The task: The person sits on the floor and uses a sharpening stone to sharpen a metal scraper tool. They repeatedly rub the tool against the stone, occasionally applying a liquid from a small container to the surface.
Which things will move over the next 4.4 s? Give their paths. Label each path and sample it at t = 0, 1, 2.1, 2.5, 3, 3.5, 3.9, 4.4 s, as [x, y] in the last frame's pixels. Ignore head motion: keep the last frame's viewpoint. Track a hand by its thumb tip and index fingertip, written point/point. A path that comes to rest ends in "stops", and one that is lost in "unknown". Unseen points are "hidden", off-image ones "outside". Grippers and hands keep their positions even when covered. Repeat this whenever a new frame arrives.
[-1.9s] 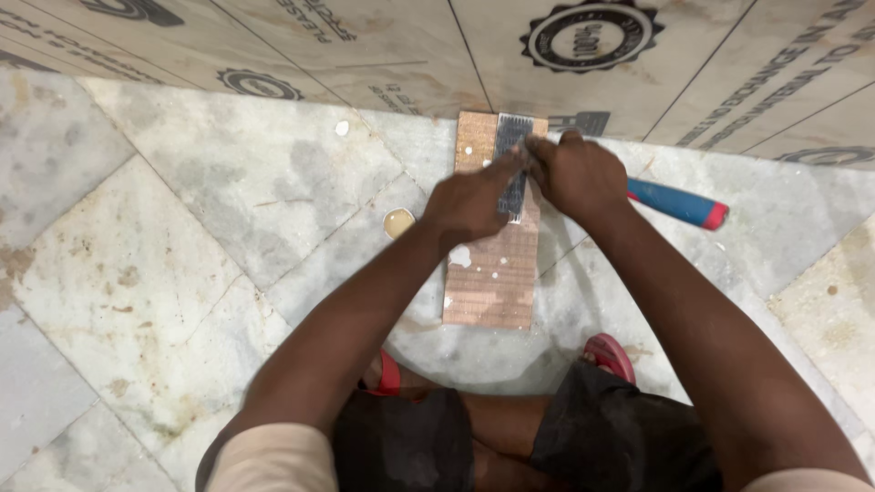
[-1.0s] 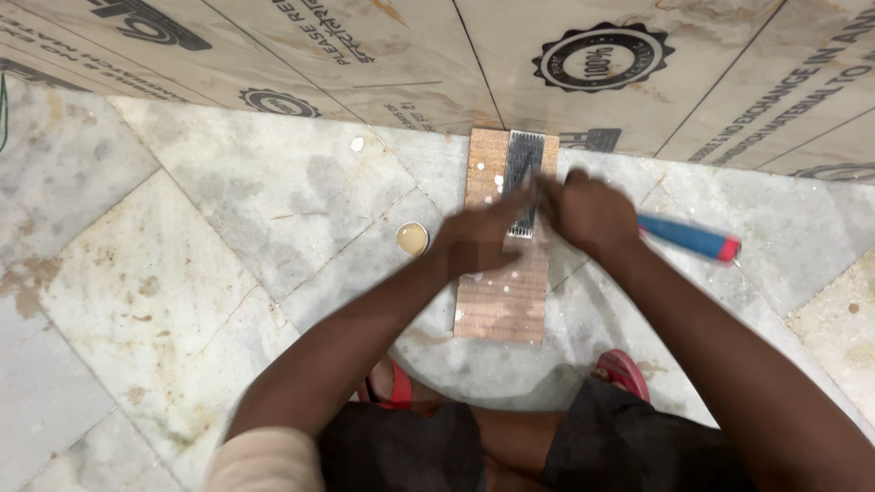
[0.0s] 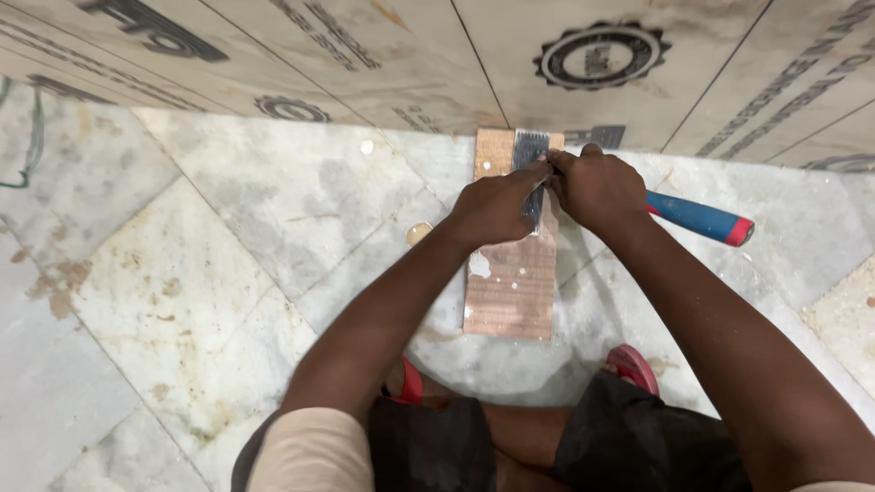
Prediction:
scraper with blue and red handle: [648, 201] [637, 195] [651, 243] [651, 241] [637, 245] [640, 231] [651, 231] [659, 229]
left hand: [525, 223]/[543, 169] [526, 216]/[538, 153] [524, 278]/[539, 208] [532, 277]/[546, 203] [508, 287]/[533, 209] [510, 278]/[529, 202] [519, 280]/[537, 200] [533, 279]/[541, 203]
right hand: [552, 180]/[550, 159] [543, 164]/[543, 142] [549, 221]/[547, 193] [548, 220]/[547, 192] [536, 221]/[533, 191] [539, 220]/[533, 183] [540, 216]/[536, 188] [552, 218]/[546, 188]

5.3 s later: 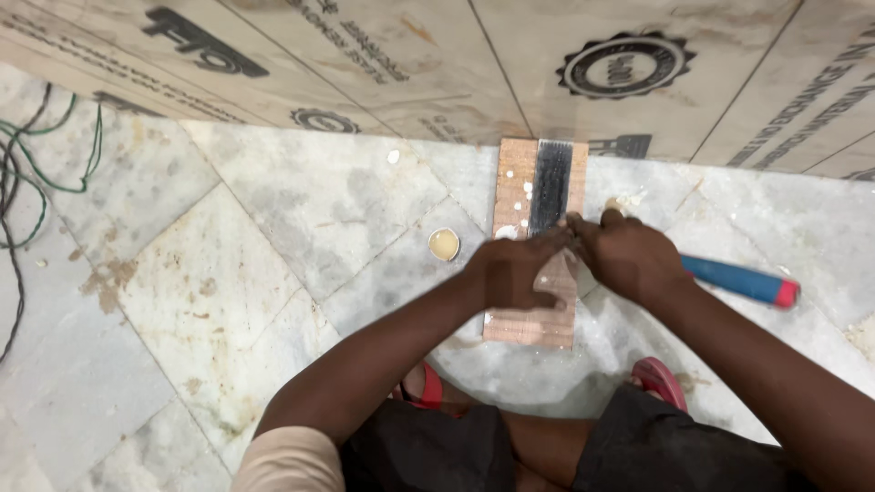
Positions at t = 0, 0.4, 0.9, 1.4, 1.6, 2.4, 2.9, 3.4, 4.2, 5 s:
scraper with blue and red handle: [684, 265] [675, 241] [680, 252] [673, 262] [666, 238] [664, 270] [671, 266] [675, 259] [675, 271] [674, 202]
left hand: [558, 305]/[564, 226] [561, 276]/[566, 202] [558, 284]/[566, 207] [548, 297]/[566, 224] [548, 273]/[549, 201] [537, 312]/[550, 233] [541, 308]/[559, 227] [544, 289]/[557, 221] [538, 308]/[557, 232] [555, 253]/[556, 182]
right hand: [572, 242]/[570, 213] [572, 213]/[572, 184] [574, 224]/[571, 197] [568, 244]/[561, 210] [568, 215]/[566, 188] [560, 252]/[552, 220] [567, 245]/[561, 218] [568, 240]/[567, 210] [569, 259]/[563, 221] [570, 185]/[565, 165]

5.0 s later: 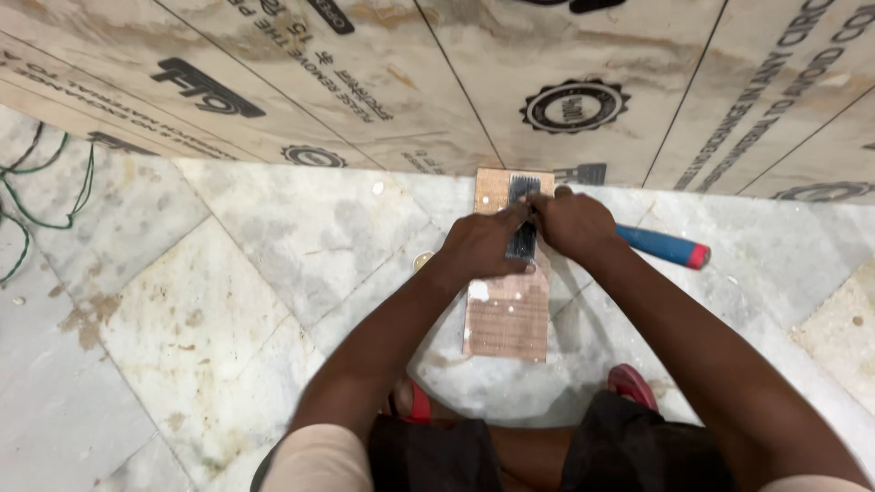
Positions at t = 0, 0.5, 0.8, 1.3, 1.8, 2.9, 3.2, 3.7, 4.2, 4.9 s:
scraper with blue and red handle: [619, 234] [630, 244] [619, 228] [623, 234] [579, 314] [598, 309] [619, 307] [653, 317] [619, 305] [639, 298]
left hand: [525, 281]/[522, 221] [521, 302]/[526, 232] [527, 282]/[525, 205] [526, 285]/[532, 219] [552, 291]/[547, 280] [447, 244]/[436, 235] [470, 252]/[461, 243] [498, 275]/[480, 251] [514, 251]/[492, 222] [518, 257]/[488, 239]
right hand: [534, 223]/[528, 207] [537, 245]/[532, 227] [532, 223]/[531, 205] [539, 228]/[539, 208] [592, 258]/[554, 268] [538, 296]/[539, 276] [537, 316]/[537, 292] [562, 314]/[565, 294] [555, 286]/[569, 299] [565, 277]/[587, 293]

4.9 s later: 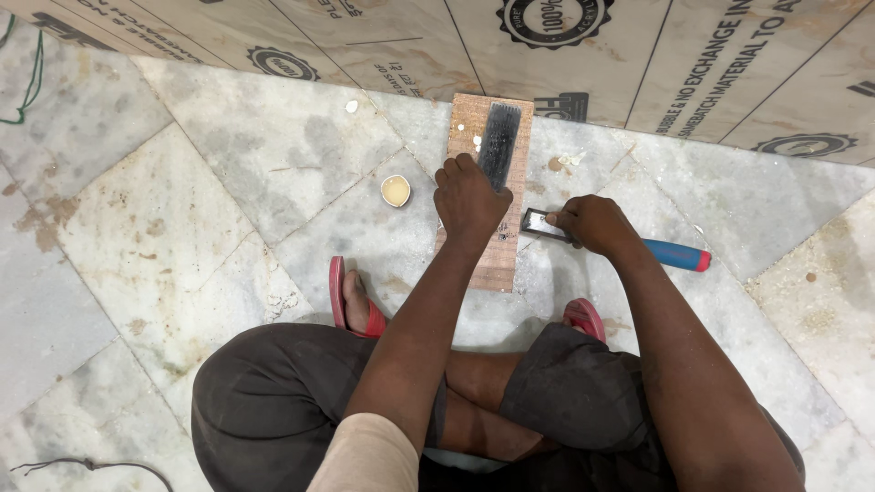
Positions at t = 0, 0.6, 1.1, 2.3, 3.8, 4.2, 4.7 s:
scraper with blue and red handle: [618, 243] [623, 233] [624, 236] [620, 232] [610, 236] [588, 223] [594, 224]
dark sharpening stone with yellow back: [498, 149] [460, 158] [467, 160] [464, 211] [488, 211] [491, 205] [492, 203]
left hand: [500, 193]/[471, 170] [480, 224]/[486, 194] [491, 181]/[452, 154] [468, 268]/[445, 210] [480, 261]/[471, 209] [481, 257]/[472, 204] [483, 253]/[471, 202]
right hand: [547, 217]/[567, 236] [557, 200]/[575, 223] [559, 198]/[575, 222] [562, 192]/[574, 215] [555, 205]/[565, 212] [545, 196]/[549, 185] [519, 215]/[521, 192]

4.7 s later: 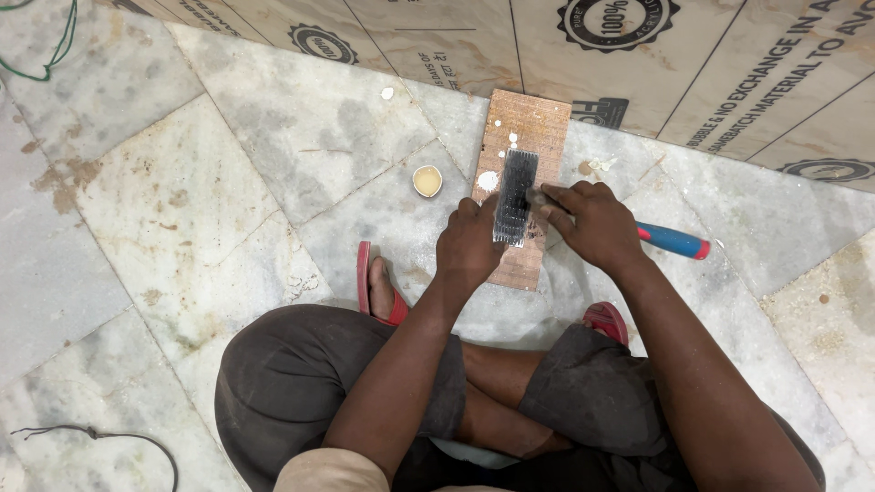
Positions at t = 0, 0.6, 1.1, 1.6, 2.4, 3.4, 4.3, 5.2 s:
scraper with blue and red handle: [619, 225] [614, 235] [618, 209] [623, 202] [623, 206] [632, 216] [630, 215] [622, 224]
left hand: [502, 248]/[494, 195] [505, 251]/[517, 213] [488, 211]/[526, 181] [515, 233]/[527, 174] [510, 235]/[526, 169] [511, 249]/[532, 182] [514, 252]/[532, 191] [504, 268]/[523, 204]
right hand: [544, 212]/[546, 189] [528, 235]/[532, 210] [531, 200]/[534, 181] [537, 190]/[538, 172] [544, 187]/[544, 165] [547, 201]/[548, 185] [542, 205]/[545, 189] [539, 223]/[535, 196]

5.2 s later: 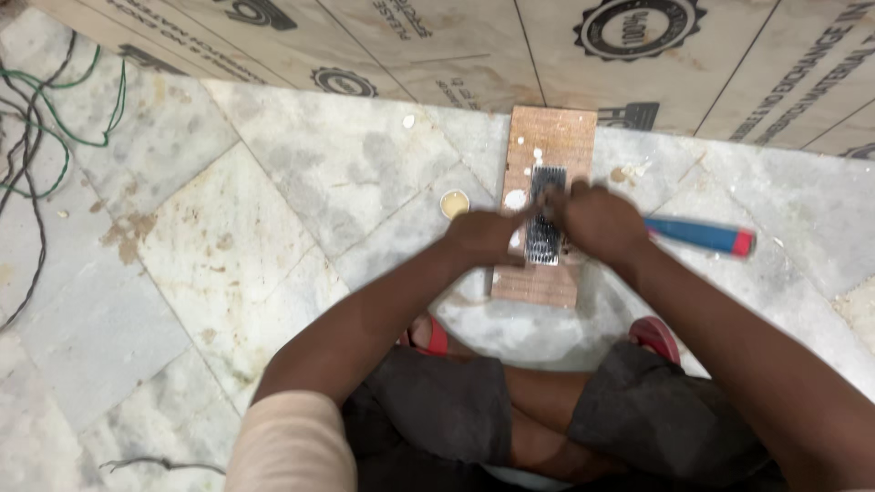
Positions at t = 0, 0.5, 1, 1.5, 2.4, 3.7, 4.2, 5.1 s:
scraper with blue and red handle: [648, 225] [651, 253] [655, 284] [656, 267] [659, 272] [659, 225] [680, 209] [639, 286]
left hand: [526, 279]/[540, 211] [519, 296]/[540, 231] [518, 319]/[541, 252] [528, 307]/[545, 235] [528, 314]/[550, 241] [549, 273]/[553, 197] [570, 229]/[559, 172] [571, 254]/[570, 257]
right hand: [558, 231]/[552, 202] [552, 235]/[576, 230] [562, 280]/[557, 248] [561, 259]/[557, 229] [565, 248]/[566, 229] [566, 213]/[569, 195] [579, 182]/[589, 160] [627, 227]/[601, 245]

